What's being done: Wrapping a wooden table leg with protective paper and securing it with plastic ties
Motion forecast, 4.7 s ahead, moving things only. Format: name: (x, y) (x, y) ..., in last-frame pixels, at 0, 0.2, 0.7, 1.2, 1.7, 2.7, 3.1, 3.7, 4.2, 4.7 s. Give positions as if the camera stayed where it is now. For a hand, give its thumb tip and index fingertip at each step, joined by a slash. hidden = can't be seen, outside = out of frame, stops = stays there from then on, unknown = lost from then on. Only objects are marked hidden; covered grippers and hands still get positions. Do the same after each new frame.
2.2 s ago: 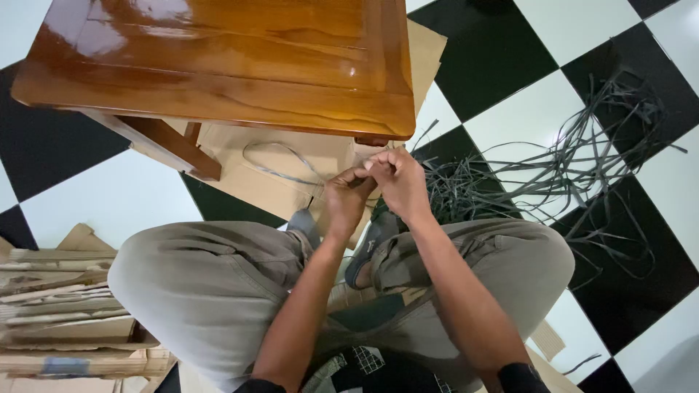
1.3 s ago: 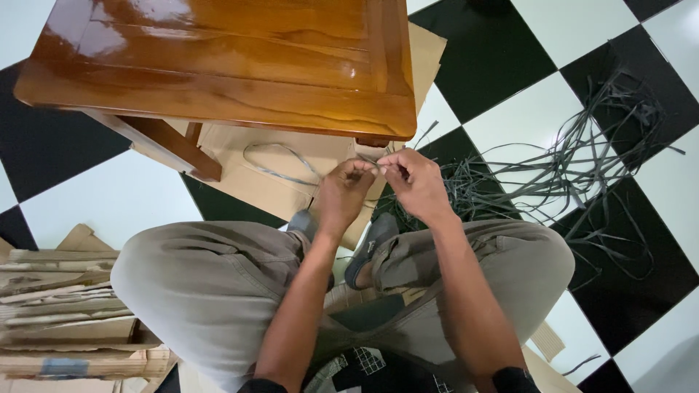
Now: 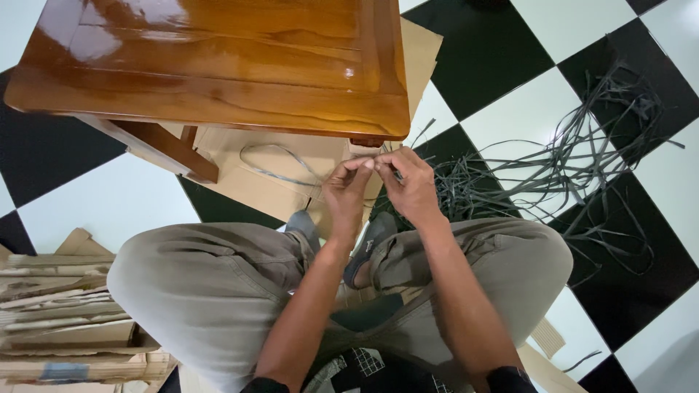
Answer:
left hand: (373, 162)/(371, 160) (352, 161)/(362, 167) (347, 157)/(361, 156) (366, 164)/(365, 159) (376, 171)/(374, 166) (374, 169)/(373, 169) (367, 167)/(370, 164) (364, 169)/(370, 161) (362, 168)/(368, 162) (359, 163)/(367, 160)
right hand: (378, 160)/(375, 160) (378, 158)/(375, 162) (376, 157)/(377, 161) (376, 158)/(373, 159) (376, 167)/(375, 163) (388, 152)/(388, 155) (390, 150)/(387, 155) (388, 156)/(384, 151) (388, 160)/(381, 159) (382, 167)/(375, 161)

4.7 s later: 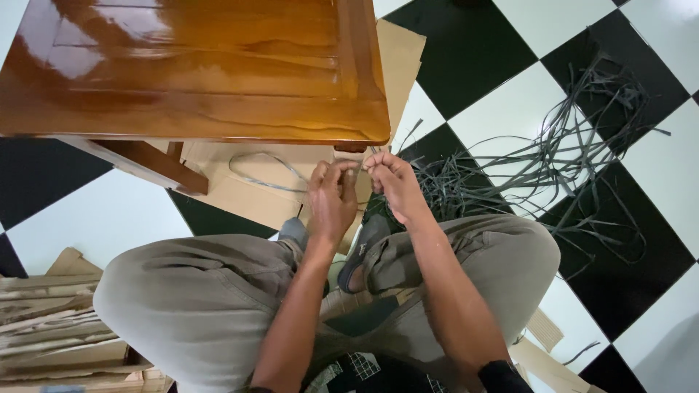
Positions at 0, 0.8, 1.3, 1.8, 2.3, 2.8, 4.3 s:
right hand: (372, 172)/(365, 167) (363, 169)/(355, 161) stops

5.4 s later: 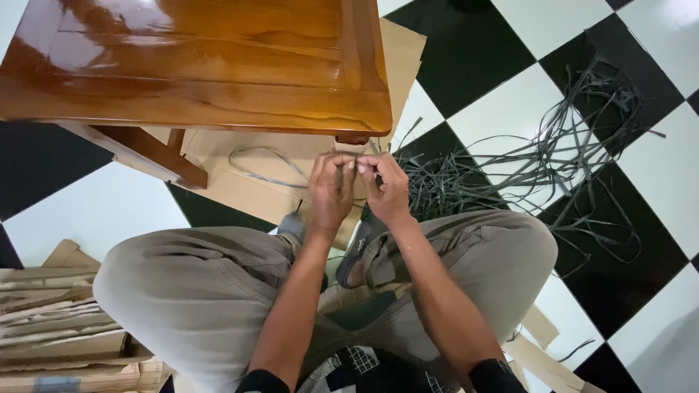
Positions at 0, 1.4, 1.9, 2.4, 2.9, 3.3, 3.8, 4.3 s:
left hand: (352, 161)/(354, 159) (362, 165)/(331, 137) (366, 163)/(338, 155) (362, 160)/(361, 151) (360, 159)/(359, 153) (357, 159)/(354, 157) (352, 162)/(349, 170) (357, 164)/(354, 173)
right hand: (362, 162)/(359, 161) (361, 160)/(363, 160) (366, 158)/(366, 157) (367, 160)/(366, 159) (379, 155)/(374, 149) (381, 153)/(376, 153) (379, 153)/(375, 153) (365, 166)/(362, 154)

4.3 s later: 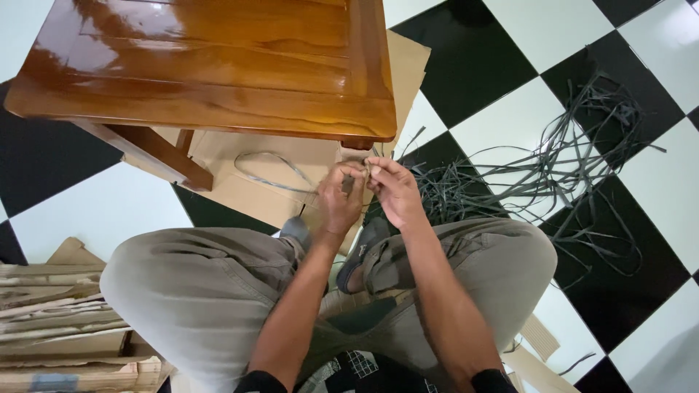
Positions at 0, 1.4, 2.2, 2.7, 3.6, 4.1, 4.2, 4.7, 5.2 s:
left hand: (363, 169)/(360, 177) (358, 162)/(365, 157) (360, 161)/(364, 159) (360, 161)/(364, 159) (361, 161)/(361, 160) (358, 158)/(357, 161) (359, 159)/(360, 160) (352, 159)/(355, 155) (370, 161)/(373, 151)
right hand: (371, 170)/(368, 159) (369, 161)/(368, 162) (373, 161)/(374, 162) (374, 163)/(367, 161) (374, 161)/(369, 162) (371, 161)/(371, 159) (375, 159)/(372, 159) (388, 156)/(385, 157) (383, 163)/(384, 157)

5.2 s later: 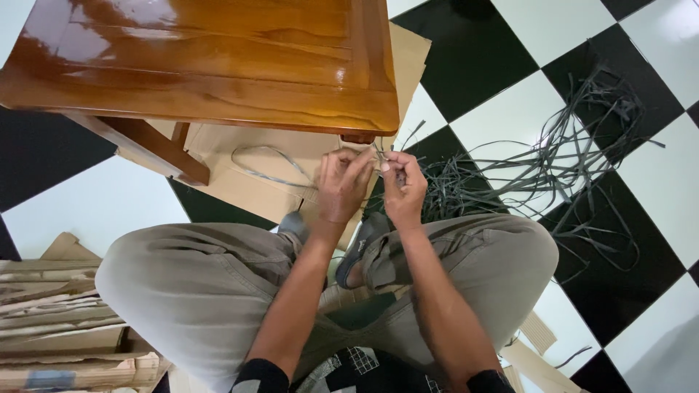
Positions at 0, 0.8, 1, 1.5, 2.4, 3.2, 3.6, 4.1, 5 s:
left hand: (371, 160)/(374, 149) (368, 157)/(371, 156) (368, 155)/(371, 154) (369, 158)/(369, 156) (357, 157)/(358, 156) (356, 159)/(357, 159) (361, 166)/(363, 167) (362, 161)/(363, 160) (360, 155)/(366, 152)
right hand: (384, 162)/(385, 156) (378, 169)/(375, 159) (382, 167)/(375, 155) (383, 167)/(370, 155) (390, 156)/(375, 149) (380, 148)/(376, 154) (374, 160)/(375, 158) (370, 159)/(364, 149) (371, 156)/(368, 156)

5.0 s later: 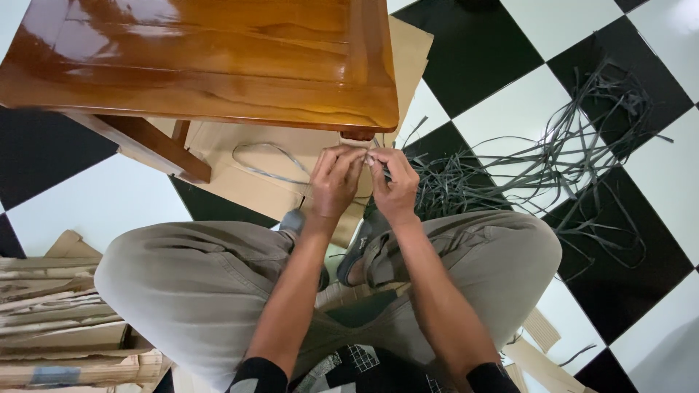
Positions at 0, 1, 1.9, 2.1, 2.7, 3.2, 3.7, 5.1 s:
left hand: (361, 154)/(367, 150) (361, 155)/(365, 151) (360, 155)/(361, 152) (360, 157)/(364, 153) (360, 155)/(363, 151) (355, 152)/(358, 149) (352, 151)/(356, 148) (367, 164)/(334, 134)
right hand: (372, 154)/(369, 154) (371, 152)/(374, 155) (370, 157)/(370, 158) (371, 159)/(369, 157) (371, 157)/(370, 154) (380, 155)/(383, 156) (377, 164)/(377, 166) (369, 190)/(361, 187)

